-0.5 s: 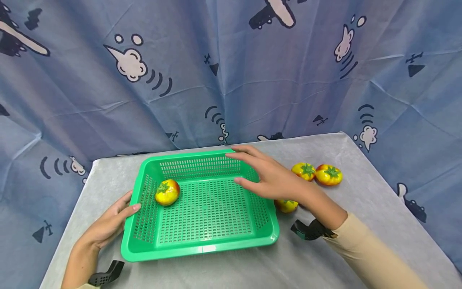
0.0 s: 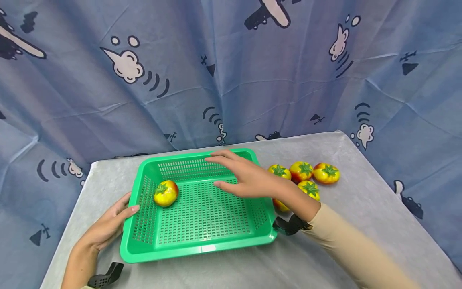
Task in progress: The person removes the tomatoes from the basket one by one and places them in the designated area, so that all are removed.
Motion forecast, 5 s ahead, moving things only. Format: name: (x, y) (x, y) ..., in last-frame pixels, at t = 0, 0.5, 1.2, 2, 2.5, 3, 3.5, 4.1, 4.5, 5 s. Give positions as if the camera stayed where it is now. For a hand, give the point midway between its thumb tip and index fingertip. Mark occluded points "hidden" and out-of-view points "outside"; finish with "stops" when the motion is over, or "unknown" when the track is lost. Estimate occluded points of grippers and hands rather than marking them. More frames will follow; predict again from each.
yellow-red tomato: (166, 193) (166, 193) (166, 193) (165, 193) (166, 195) (165, 195) (166, 195) (170, 194) (171, 191) (181, 190)
right hand: (218, 172) (202, 176) (183, 182) (170, 188) (170, 191) (169, 193) (171, 194) (173, 194) (174, 191) (186, 190)

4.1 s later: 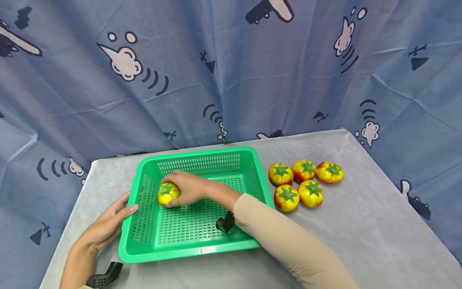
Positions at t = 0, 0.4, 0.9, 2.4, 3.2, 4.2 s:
yellow-red tomato: (170, 193) (170, 191) (181, 190) (255, 180) (282, 173) (292, 169)
right hand: (173, 193) (174, 191) (185, 190) (262, 180) (289, 173) (298, 168)

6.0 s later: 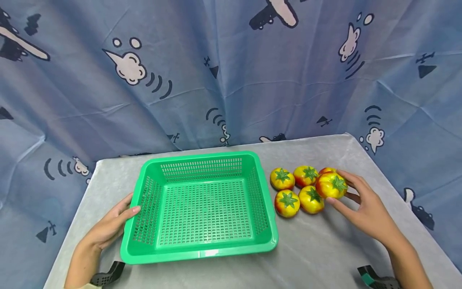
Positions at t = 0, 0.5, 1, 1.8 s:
yellow-red tomato: (331, 186) (337, 192) (340, 198) (338, 202)
right hand: (337, 184) (344, 191) (347, 196) (343, 199)

